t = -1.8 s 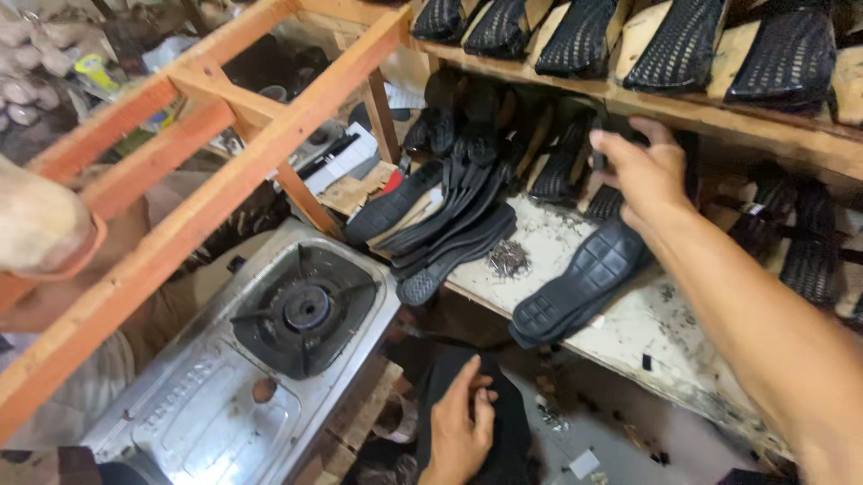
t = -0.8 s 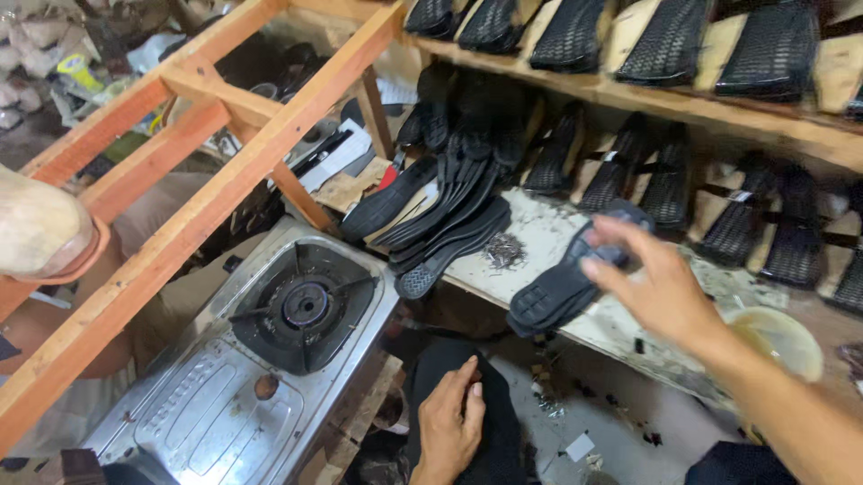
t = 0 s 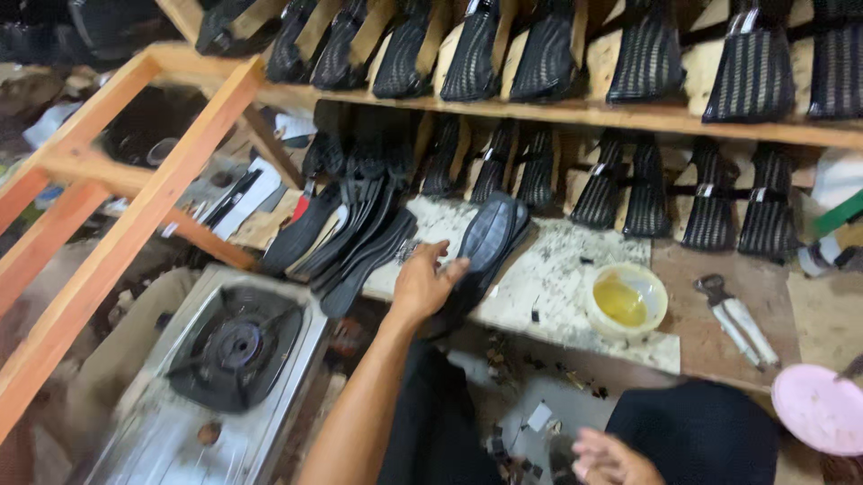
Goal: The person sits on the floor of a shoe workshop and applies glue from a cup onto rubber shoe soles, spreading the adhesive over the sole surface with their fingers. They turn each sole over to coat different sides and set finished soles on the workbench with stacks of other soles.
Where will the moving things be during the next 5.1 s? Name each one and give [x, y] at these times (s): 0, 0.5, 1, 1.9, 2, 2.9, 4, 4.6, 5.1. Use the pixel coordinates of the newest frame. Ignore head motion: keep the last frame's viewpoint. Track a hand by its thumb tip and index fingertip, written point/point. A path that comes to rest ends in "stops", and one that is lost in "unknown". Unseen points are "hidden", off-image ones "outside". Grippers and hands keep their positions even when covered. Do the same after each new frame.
black rubber shoe sole: [475, 259] [474, 273] [393, 349] [485, 425] [492, 418] [544, 451] [544, 410] [520, 399] [512, 392]
left hand: [474, 255]/[450, 234] [470, 269]/[455, 271] [395, 348]/[403, 335] [496, 416]/[500, 424] [495, 408]/[502, 407] [546, 432]/[566, 408] [533, 425]/[550, 386] [515, 399]/[528, 391] [512, 422]/[522, 383]
right hand: [557, 434]/[562, 395] [521, 361]/[524, 335] outside/[579, 441] [581, 359]/[594, 313] [589, 350]/[607, 322] [613, 391]/[578, 378] [592, 388]/[560, 370] [603, 359]/[600, 336] [612, 346]/[633, 337]

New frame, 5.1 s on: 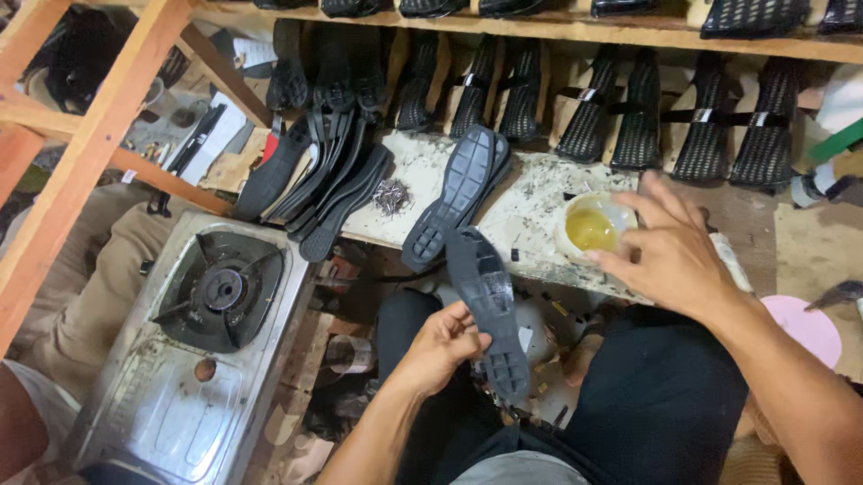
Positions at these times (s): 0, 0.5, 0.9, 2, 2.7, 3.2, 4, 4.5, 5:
black rubber shoe sole: [489, 314] [516, 313] [524, 320] [514, 284] [484, 271] [537, 347] [521, 344] [532, 353] [536, 352]
left hand: [489, 341]/[500, 305] [504, 350]/[527, 293] [506, 352]/[531, 295] [507, 313]/[515, 252] [520, 331]/[503, 278] [522, 368]/[540, 340] [516, 350]/[526, 317] [529, 362]/[540, 331] [531, 357]/[544, 322]
right hand: [589, 267]/[611, 259] [579, 356]/[551, 353] [567, 334]/[540, 338] [572, 313]/[540, 294] [556, 321]/[566, 265] [563, 312]/[551, 260] [577, 320]/[571, 296] [593, 309]/[564, 288] [576, 318]/[546, 300]

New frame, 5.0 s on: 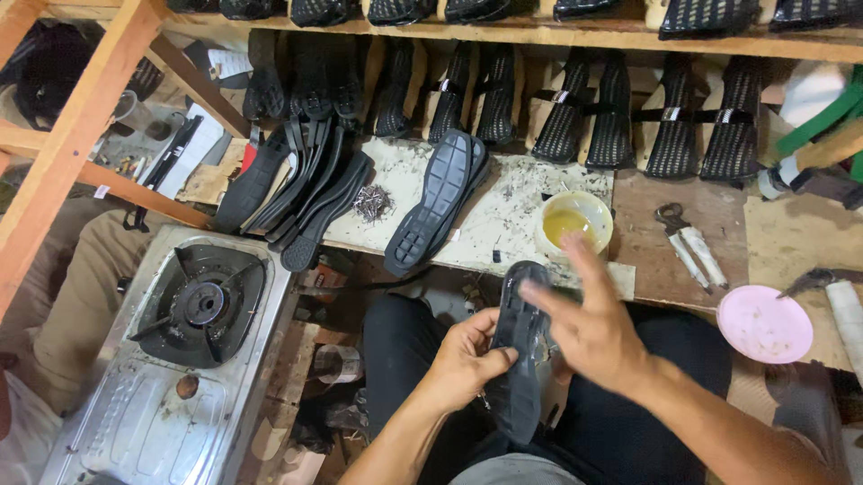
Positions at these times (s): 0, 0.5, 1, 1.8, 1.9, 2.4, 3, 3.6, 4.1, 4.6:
black rubber shoe sole: [519, 349] [485, 331] [474, 337] [501, 340] [504, 343] [518, 350] [503, 325] [497, 322] [477, 289] [497, 305]
left hand: [514, 355]/[526, 320] [482, 326]/[488, 308] [476, 354]/[476, 312] [498, 371]/[509, 305] [502, 373]/[513, 309] [507, 385]/[525, 319] [495, 372]/[498, 295] [483, 358]/[490, 280] [477, 330]/[467, 263] [489, 348]/[487, 269]
right hand: [557, 314]/[526, 297] [562, 288]/[545, 277] [568, 265]/[590, 249] [553, 359]/[516, 346] [555, 353]/[520, 338] [555, 332]/[514, 320] [535, 353]/[529, 315] [550, 347]/[520, 341] [545, 341]/[508, 353] [547, 339]/[510, 350]

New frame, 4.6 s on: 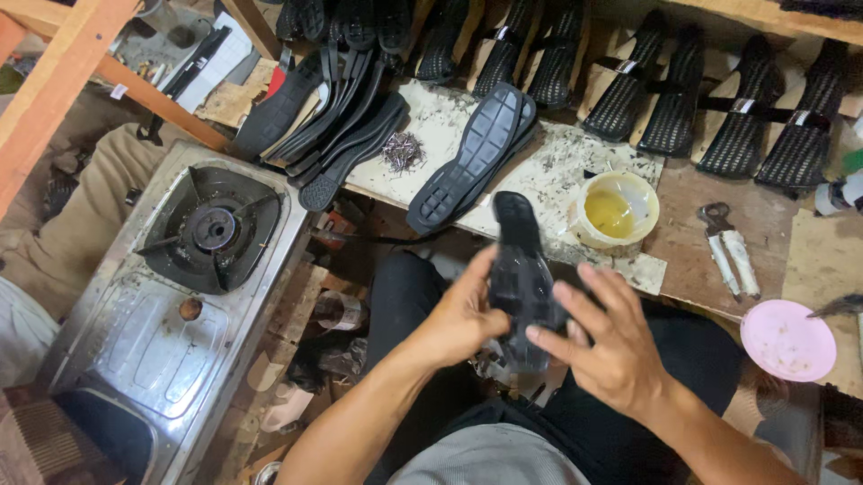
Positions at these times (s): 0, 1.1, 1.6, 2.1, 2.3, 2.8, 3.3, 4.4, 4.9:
black rubber shoe sole: [520, 283] [520, 331] [519, 193] outside [434, 4] [440, 27] stops
black rubber shoe sole: [469, 156] [469, 156] [469, 156] [469, 156] [469, 156] [475, 157] [430, 276] [488, 329] [507, 358]
left hand: [507, 325]/[519, 245] [476, 361]/[524, 302] [385, 256]/[360, 207] [400, 259]/[392, 227] [394, 260]/[387, 231] [407, 258]/[403, 231] [433, 270]/[451, 276] [498, 301]/[510, 286] [513, 343]/[538, 320]
right hand: [569, 326]/[532, 331] [580, 318]/[541, 269] [551, 227]/[555, 161] outside [408, 23]/outside [456, 223]/[416, 183] [485, 343]/[461, 315] [610, 297]/[607, 288] [590, 306]/[563, 294]

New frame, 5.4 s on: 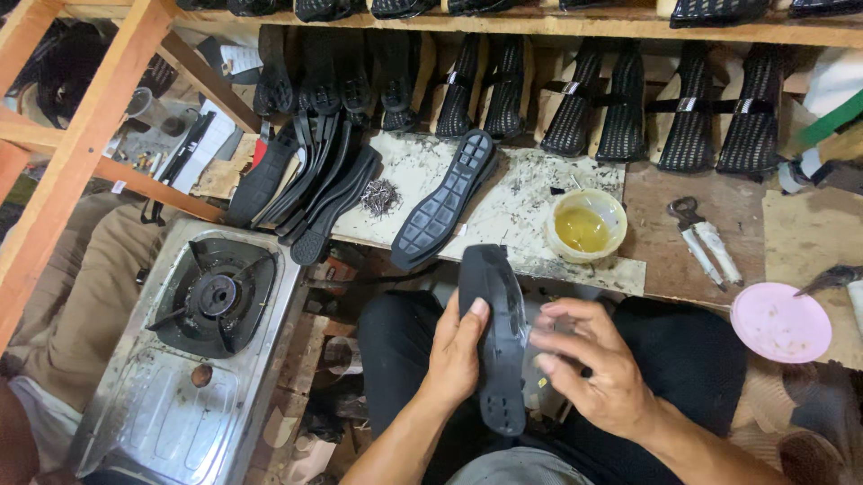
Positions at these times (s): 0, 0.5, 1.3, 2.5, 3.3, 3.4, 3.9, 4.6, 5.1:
black rubber shoe sole: [495, 338] [500, 347] [509, 367] [475, 341] [499, 324] [502, 325] [489, 310] [503, 323] [498, 315]
left hand: [481, 306]/[493, 283] [492, 324]/[510, 305] [497, 371]/[522, 326] [477, 339]/[488, 325] [483, 316]/[503, 298] [489, 315]/[508, 299] [463, 298]/[486, 282] [485, 361]/[509, 310] [480, 342]/[506, 293]
right hand: [545, 366]/[531, 339] [558, 303]/[531, 274] [564, 316]/[520, 294] [557, 274]/[571, 224] [526, 354]/[499, 353] [541, 338]/[512, 334] [522, 365]/[522, 315] [555, 321]/[532, 286] [539, 338]/[508, 337]

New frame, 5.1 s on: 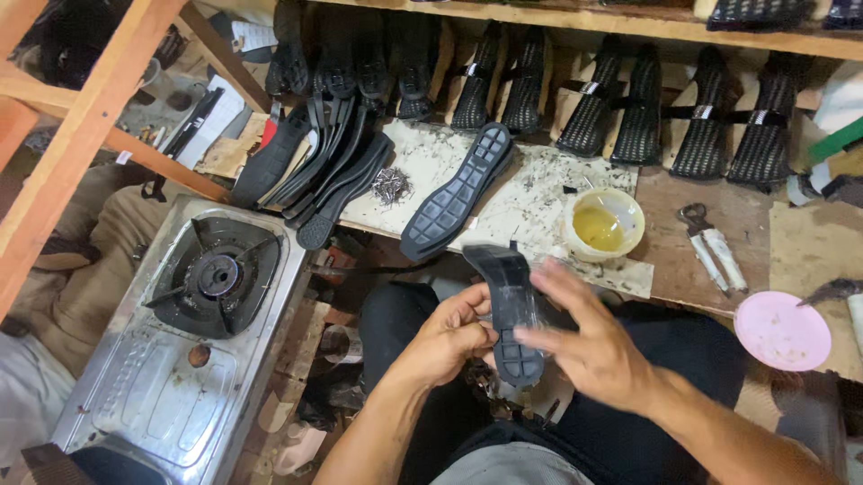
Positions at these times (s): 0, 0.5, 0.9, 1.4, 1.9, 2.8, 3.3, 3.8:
black rubber shoe sole: [510, 313] [492, 279] [476, 266] [546, 352] [488, 335] [505, 328] [518, 346] [521, 335]
left hand: [490, 338]/[518, 291] [484, 312]/[497, 269] [513, 323]/[504, 282] [486, 371]/[535, 340] [496, 348]/[497, 321] [498, 343]/[512, 304] [509, 363]/[528, 333] [505, 366]/[528, 311]
right hand: [548, 337]/[520, 334] [563, 331]/[532, 334] [541, 329]/[557, 269] [580, 317]/[595, 233] [578, 252]/[586, 199] [559, 319]/[546, 287] [577, 293]/[543, 276] [563, 306]/[531, 277]

